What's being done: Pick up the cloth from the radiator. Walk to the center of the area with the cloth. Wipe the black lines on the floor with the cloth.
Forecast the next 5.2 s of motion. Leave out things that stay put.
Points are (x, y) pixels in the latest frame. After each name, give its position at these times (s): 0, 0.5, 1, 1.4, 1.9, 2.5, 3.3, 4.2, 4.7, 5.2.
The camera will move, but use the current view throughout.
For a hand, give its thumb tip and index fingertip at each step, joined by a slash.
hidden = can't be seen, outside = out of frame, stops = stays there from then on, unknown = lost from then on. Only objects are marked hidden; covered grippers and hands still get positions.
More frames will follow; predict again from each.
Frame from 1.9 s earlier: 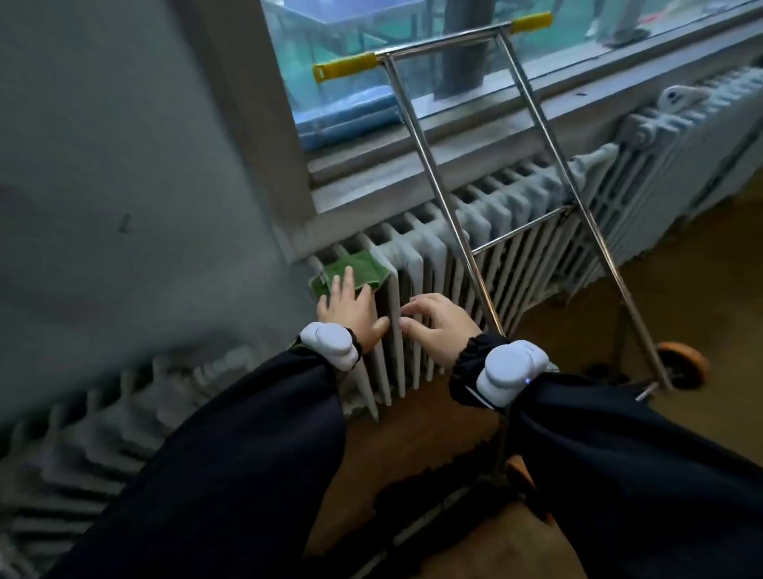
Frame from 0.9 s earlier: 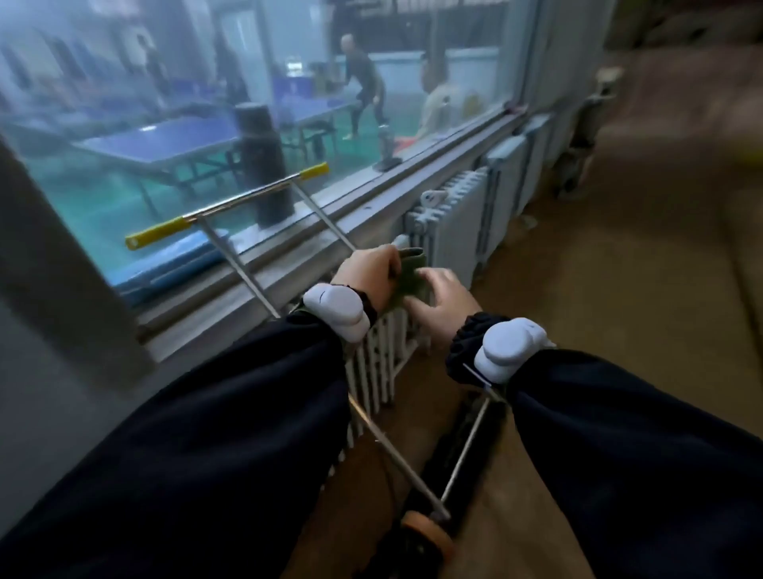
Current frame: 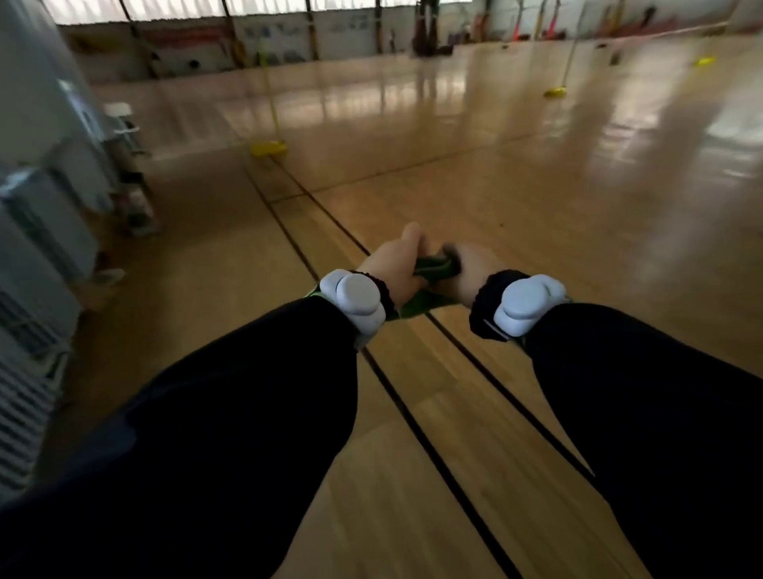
green cloth: (429, 279) (569, 313) (724, 346) outside (751, 412) (707, 499) (636, 570) outside outside outside
left hand: (422, 276)/(422, 251) (547, 310)/(548, 299) (702, 336)/(709, 331) (758, 380)/outside (738, 400)/(742, 400) (692, 494)/(699, 495) (626, 561)/(629, 559) (617, 578)/(638, 572) outside outside
right hand: (429, 279)/(437, 278) (569, 317)/(580, 320) (757, 365)/outside outside (758, 425)/(757, 417) (714, 509)/(718, 505) outside/(649, 578) outside outside outside

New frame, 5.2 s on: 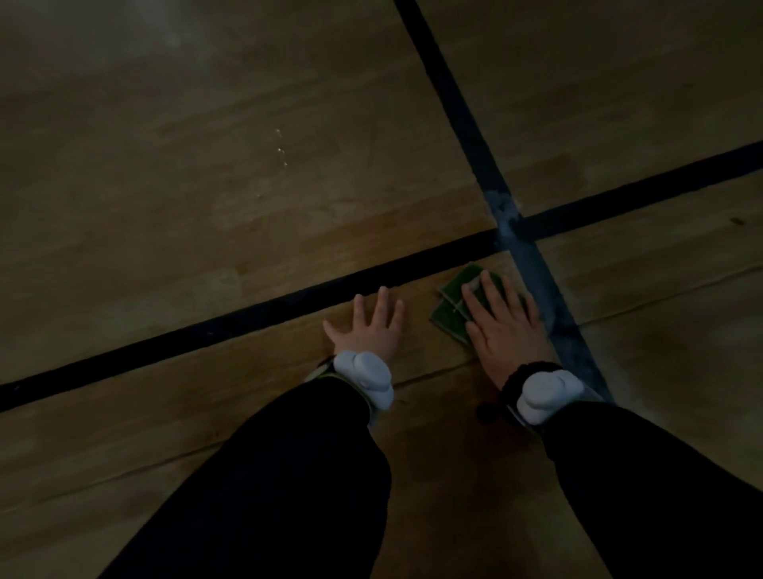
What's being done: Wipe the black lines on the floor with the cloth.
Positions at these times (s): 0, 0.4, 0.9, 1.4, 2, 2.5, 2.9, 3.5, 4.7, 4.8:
green cloth: (472, 307) (513, 249) (480, 258) (417, 279) (521, 241) (475, 265) (433, 296) (526, 279) (422, 320) (424, 319)
left hand: (388, 363)/(401, 300) (383, 376)/(401, 303) (385, 370)/(401, 303) (381, 372)/(379, 301) (383, 360)/(385, 298) (382, 365)/(384, 297) (381, 357)/(383, 298) (385, 394)/(380, 300) (303, 400)/(294, 317) (262, 403)/(252, 325)
right hand: (473, 322)/(465, 284) (505, 269)/(514, 233) (465, 279)/(473, 242) (400, 302)/(398, 266) (503, 266)/(511, 233) (458, 290)/(465, 254) (421, 323)/(418, 286) (515, 302)/(527, 266) (407, 348)/(412, 308) (407, 347)/(412, 307)

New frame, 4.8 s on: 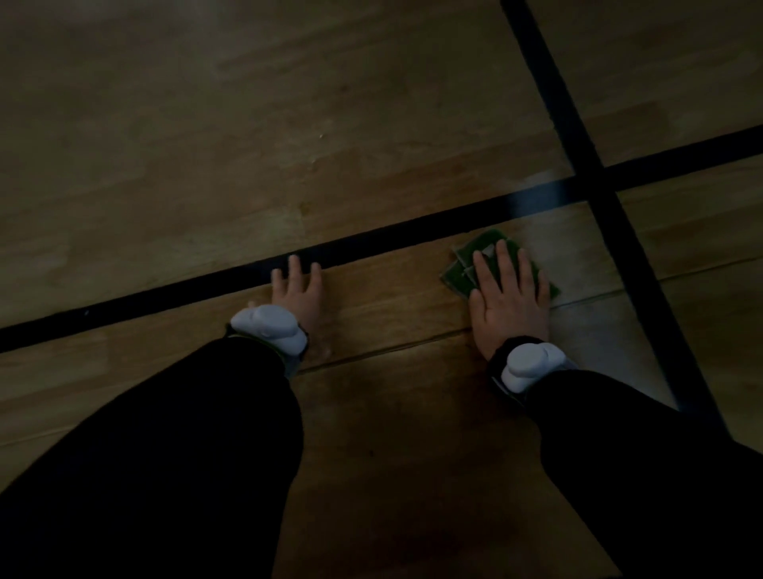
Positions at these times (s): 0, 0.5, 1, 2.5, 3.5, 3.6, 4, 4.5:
green cloth: (494, 265) (509, 227) (491, 223) (450, 225) (418, 287) (445, 285) (500, 276) (380, 291)
left hand: (325, 339)/(316, 263) (302, 363)/(294, 274) (303, 364)/(298, 273) (304, 362)/(298, 274) (305, 361)/(295, 273) (304, 362)/(295, 273) (304, 359)/(296, 274) (306, 361)/(290, 274)
right hand: (475, 291)/(479, 254) (492, 250)/(511, 217) (469, 238)/(490, 206) (428, 246)/(445, 213) (404, 312)/(408, 272) (431, 306)/(439, 268) (478, 289)/(500, 254) (360, 315)/(368, 273)

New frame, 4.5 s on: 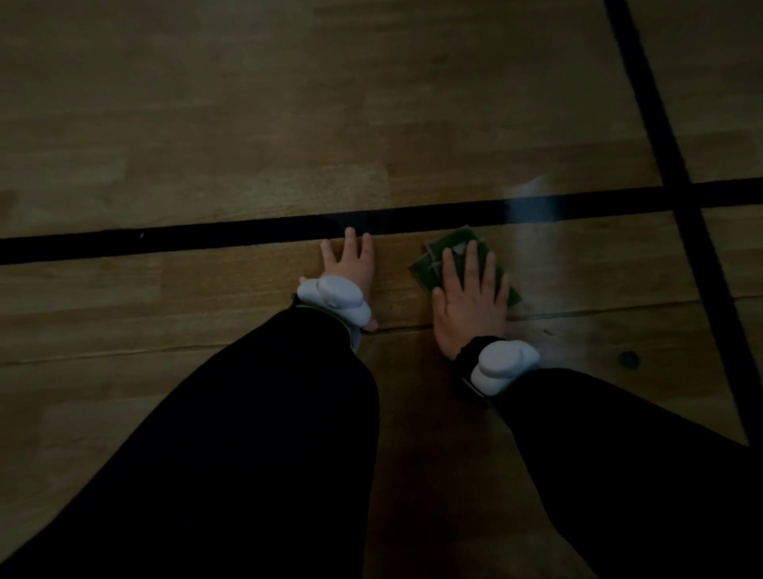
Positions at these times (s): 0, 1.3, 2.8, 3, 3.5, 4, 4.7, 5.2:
green cloth: (461, 265) (296, 230) (314, 316) (362, 326) (265, 359) (338, 369) (359, 372) (291, 362)
left hand: (373, 325)/(364, 235) (342, 233)/(330, 198) (357, 321)/(345, 283) (407, 351)/(400, 315) (305, 379)/(298, 330) (385, 387)/(378, 339) (378, 404)/(399, 350) (277, 395)/(290, 335)
right hand: (437, 286)/(449, 246) (429, 269)/(437, 233) (430, 269)/(439, 230) (429, 269)/(438, 230) (429, 269)/(437, 229) (426, 275)/(434, 232) (428, 300)/(430, 254) (410, 301)/(401, 262)

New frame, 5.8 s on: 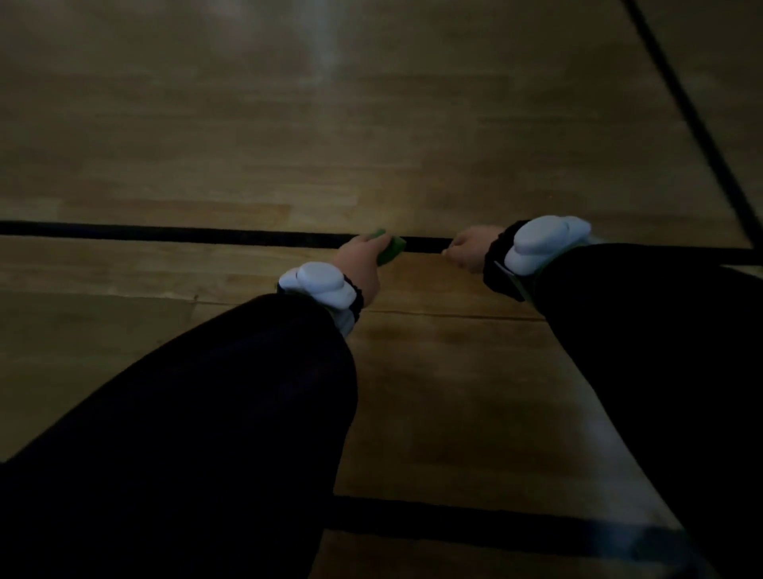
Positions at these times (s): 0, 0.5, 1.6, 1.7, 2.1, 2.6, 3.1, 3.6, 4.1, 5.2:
green cloth: (389, 247) (293, 187) (377, 286) (377, 289) (372, 287) (396, 267) (433, 252) (337, 249) (435, 243) (346, 274)
left hand: (369, 260)/(387, 223) (273, 204)/(273, 119) (330, 272)/(324, 251) (328, 278)/(323, 251) (312, 304)/(315, 253) (312, 305)/(305, 249) (313, 307)/(307, 251) (315, 290)/(310, 250) (312, 304)/(306, 250) (314, 304)/(307, 250)
right hand: (445, 251)/(457, 267) (316, 178)/(336, 198) (391, 267)/(407, 258) (389, 267)/(406, 248) (356, 276)/(377, 252) (370, 273)/(391, 249) (408, 253)/(430, 234) (314, 265)/(319, 240) (409, 247)/(427, 230) (327, 290)/(333, 261)

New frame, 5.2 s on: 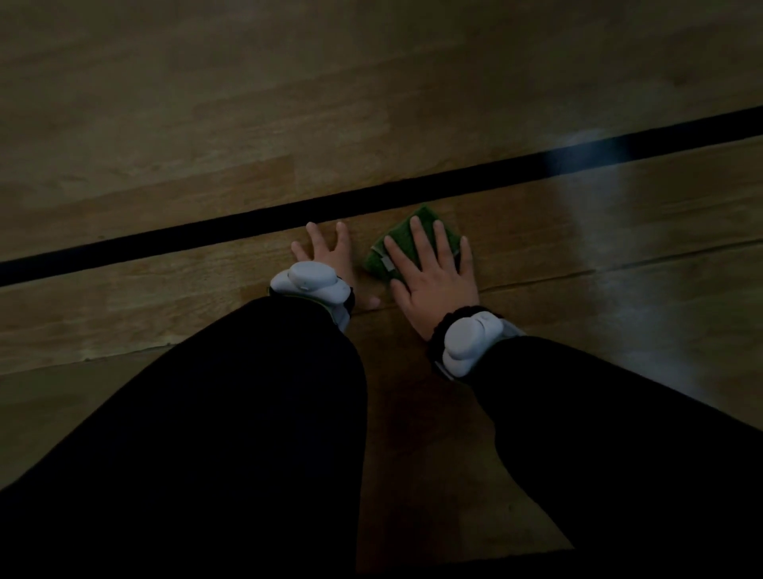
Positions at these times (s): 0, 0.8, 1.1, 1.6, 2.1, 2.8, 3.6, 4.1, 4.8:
green cloth: (414, 246) (414, 246) (430, 212) (432, 196) (287, 208) (284, 200) (248, 239) (255, 246) (346, 247)
left hand: (375, 298)/(338, 221) (262, 320)/(256, 231) (225, 330)/(205, 243) (222, 327)/(205, 241) (225, 327)/(207, 241) (228, 326)/(206, 240) (222, 296)/(201, 238) (230, 311)/(201, 240) (222, 324)/(215, 270)
right hand: (392, 277)/(388, 232) (391, 275)/(393, 231) (397, 228)/(418, 190) (396, 204)/(425, 171) (264, 234)/(267, 192) (265, 226)/(261, 188) (226, 269)/(221, 228) (240, 278)/(232, 237) (321, 270)/(331, 230)

